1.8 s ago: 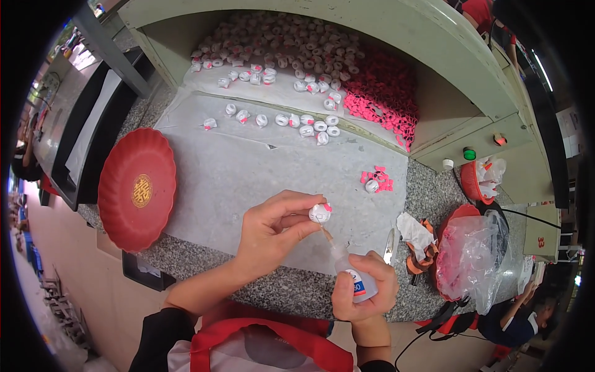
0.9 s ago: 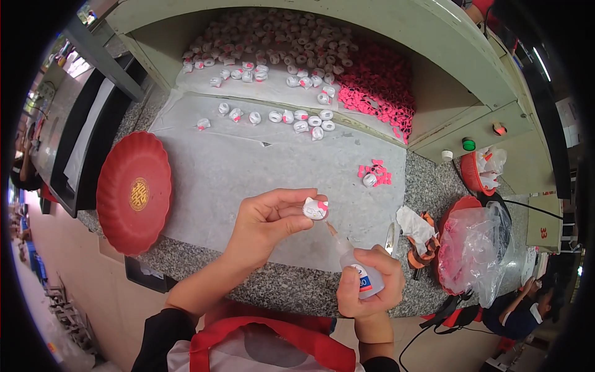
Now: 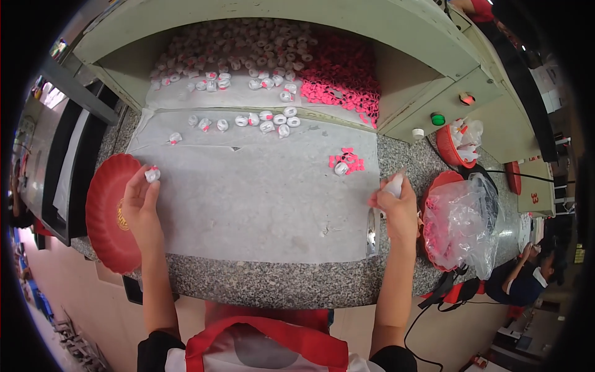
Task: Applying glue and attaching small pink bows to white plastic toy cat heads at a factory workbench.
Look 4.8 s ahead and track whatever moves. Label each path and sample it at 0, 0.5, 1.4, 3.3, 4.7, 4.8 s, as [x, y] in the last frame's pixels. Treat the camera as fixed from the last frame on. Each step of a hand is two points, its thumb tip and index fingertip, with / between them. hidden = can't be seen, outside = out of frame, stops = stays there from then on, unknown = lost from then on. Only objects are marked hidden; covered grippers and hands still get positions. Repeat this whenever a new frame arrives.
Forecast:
clear glue bottle with blue label: [392, 189] [372, 193] [350, 216] [327, 208] [141, 253] [139, 243]
white toy cat head: [152, 174] [303, 201] [322, 213] [219, 251] stops
red scalloped plate with gold emblem: [116, 214] [121, 209] [121, 209] [116, 214] [129, 171] [129, 171]
left hand: [153, 184]/[145, 168] [293, 212]/[296, 189] [302, 225]/[307, 200] [157, 214]/[149, 203] [239, 328]/[242, 326] [236, 325]/[239, 323]
right hand: [381, 188]/[383, 175] [365, 190]/[372, 186] [316, 223]/[324, 215] [301, 206]/[305, 206] [134, 258]/[131, 247] [134, 249]/[133, 239]

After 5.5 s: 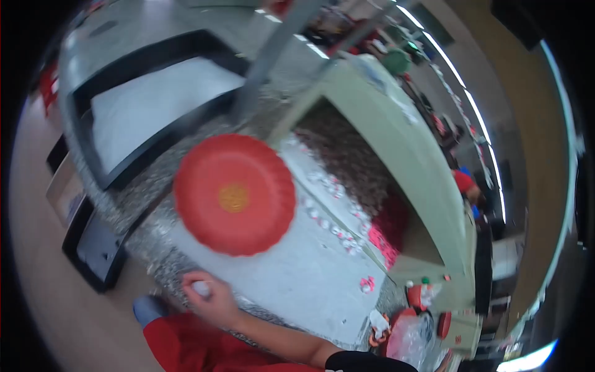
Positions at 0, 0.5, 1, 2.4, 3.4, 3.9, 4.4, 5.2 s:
clear glue bottle with blue label: [202, 289] hidden hidden [336, 293] [362, 356] [357, 334] [339, 308] [381, 321]
white toy cat head: [176, 279] [176, 279] [183, 279] [356, 283] [335, 334] [322, 314] [197, 189] [197, 189]
white toy cat head: [322, 226] [322, 226] [322, 226] [322, 226] [322, 226] [322, 226] [322, 226] [366, 301]
small pink and black bow: hidden hidden hidden [360, 284] [343, 344] [330, 319] [204, 211] hidden
red plastic stool: [185, 330] [194, 318] [194, 318] hidden hidden hidden hidden hidden
left hand: [177, 274]/[171, 273] [147, 269]/[148, 270] [187, 282]/[186, 280] [371, 292]/[374, 278] [340, 354]/[353, 343] [327, 321]/[331, 314] [312, 219]/[319, 213] [355, 303]/[357, 288]
right hand: [186, 288]/[186, 277] [197, 280]/[198, 279] [153, 259]/[156, 254] [326, 290]/[327, 288] [342, 351]/[355, 343] [339, 328]/[342, 321] [329, 307]/[338, 296] [379, 320]/[384, 312]

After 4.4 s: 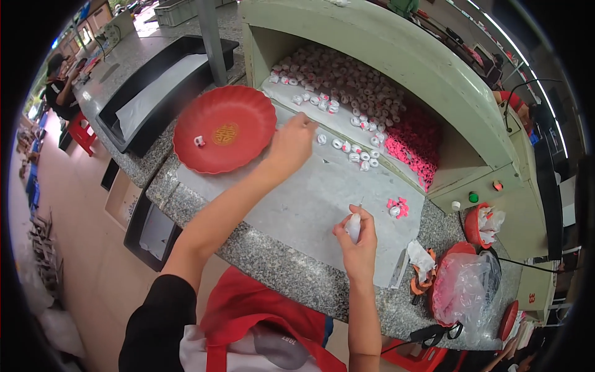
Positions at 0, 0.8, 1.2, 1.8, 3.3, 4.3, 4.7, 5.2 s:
clear glue bottle with blue label: [353, 227] [407, 242] [396, 235] [392, 268] [386, 263] [388, 264] [387, 264] [413, 222]
white toy cat head: [322, 139] [370, 207] [354, 211] [362, 208] [364, 212] [364, 213] [365, 213] [368, 227]
left hand: [305, 132]/[311, 125] [360, 211]/[368, 198] [348, 210]/[353, 193] [353, 221]/[358, 196] [354, 225]/[365, 204] [355, 226]/[363, 203] [355, 225]/[364, 202] [359, 239]/[369, 219]
right hand: [340, 225]/[351, 211] [403, 239]/[410, 230] [391, 237]/[404, 223] [380, 267]/[399, 255] [377, 255]/[392, 245] [378, 257]/[393, 247] [379, 258]/[386, 250] [403, 221]/[408, 219]

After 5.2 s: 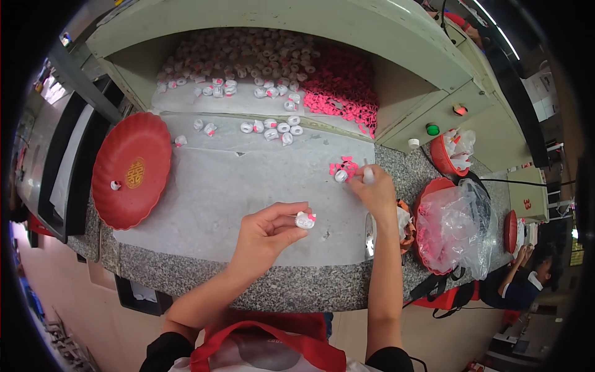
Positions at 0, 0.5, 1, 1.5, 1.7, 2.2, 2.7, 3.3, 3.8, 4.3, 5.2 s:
clear glue bottle with blue label: [368, 176] [341, 191] [344, 235] [363, 238] [371, 248] [361, 253] [327, 269] [333, 247] [271, 217] [349, 212] [390, 243]
white toy cat head: [305, 219] [305, 214] [297, 212] [327, 241] [343, 246] [332, 252] [288, 274] [286, 269] [162, 201] [114, 164] [114, 164]
white toy cat head: [210, 129] [210, 129] [210, 129] [210, 129] [210, 129] [210, 129] [210, 129] [210, 129] [210, 129] [281, 170] [315, 217]
small pink and black bow: hidden hidden [304, 226] [326, 247] [348, 249] [337, 255] hidden hidden hidden [115, 165] [115, 165]
left hand: [302, 233]/[306, 206] [299, 229]/[303, 202] [296, 220]/[298, 198] [313, 244]/[322, 221] [325, 243]/[333, 220] [315, 243]/[323, 221] [280, 246]/[284, 216] [283, 258]/[288, 239] [149, 167]/[140, 148] [275, 175]/[283, 155] [305, 240]/[318, 209]
right hand: [356, 180]/[362, 174] [333, 193]/[341, 185] [314, 229]/[315, 221] [328, 233]/[335, 224] [336, 244]/[341, 230] [329, 245]/[334, 235] [288, 259]/[298, 243] [293, 249]/[305, 234] [243, 220]/[250, 203] [338, 220]/[353, 196] [398, 240]/[394, 215]

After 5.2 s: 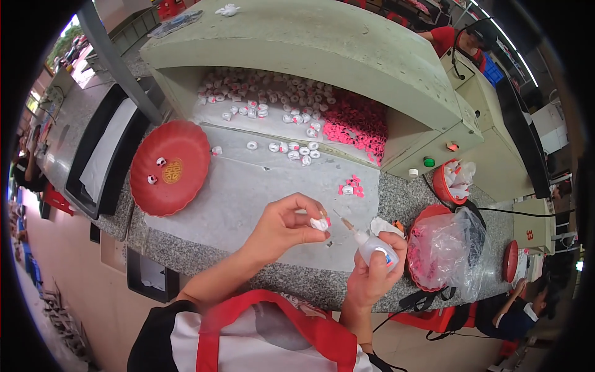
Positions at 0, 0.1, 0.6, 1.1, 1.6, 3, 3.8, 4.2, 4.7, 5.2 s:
clear glue bottle with blue label: [376, 251] [374, 256] [357, 271] [354, 272] hidden [358, 277] [360, 266] [369, 261] [376, 256] [373, 201]
white toy cat head: [320, 223] [319, 218] [318, 216] [319, 219] [316, 218] [315, 218] [313, 217] [345, 230] [338, 231] [330, 231]
crumpled white tissue: [384, 227] [384, 227] [384, 227] [384, 227] [384, 227] [384, 227] [384, 227] [383, 229] [356, 237] [404, 238]
left hand: [311, 239]/[323, 219] [315, 233]/[322, 212] [315, 227]/[318, 204] [315, 229]/[319, 207] [312, 228]/[316, 208] [310, 232]/[314, 205] [312, 232]/[318, 205] [342, 239]/[347, 221] [349, 244]/[353, 225] [326, 240]/[332, 218]
right hand: [381, 248]/[382, 230] [378, 254]/[384, 236] [348, 267]/[361, 253] [347, 265]/[360, 253] unknown

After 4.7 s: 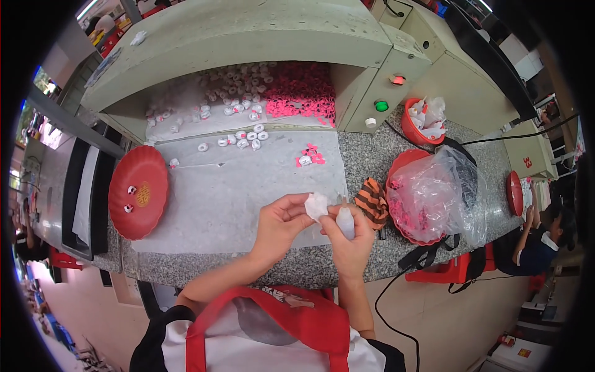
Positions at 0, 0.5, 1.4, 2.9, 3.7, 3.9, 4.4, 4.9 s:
clear glue bottle with blue label: [345, 221] [336, 165] [345, 184] [310, 217] [298, 205] [255, 197] [300, 207] [307, 200]
white toy cat head: [286, 204] [276, 206] [252, 196] [246, 201] [214, 216] [169, 192] [110, 191] [110, 191]
white toy cat head: [174, 163] [174, 163] [174, 163] [174, 163] [174, 163] [174, 163] [200, 170] [239, 181]
crumpled white tissue: [317, 206] [377, 194] stops
small pink and black bow: hidden hidden [329, 181] [283, 205] hidden hidden hidden hidden
left hand: [312, 216]/[312, 195] [286, 217]/[286, 194] [277, 211]/[274, 188] [271, 205]/[274, 186] [266, 219]/[261, 204] [198, 193]/[191, 184] [194, 159]/[194, 156] [235, 181]/[243, 167]
right hand: [327, 218]/[334, 214] [327, 164]/[335, 159] [331, 184]/[333, 182] [289, 211]/[290, 200] [273, 210]/[277, 202] [236, 201]/[240, 198] [284, 216]/[289, 195] [301, 208]/[311, 188]

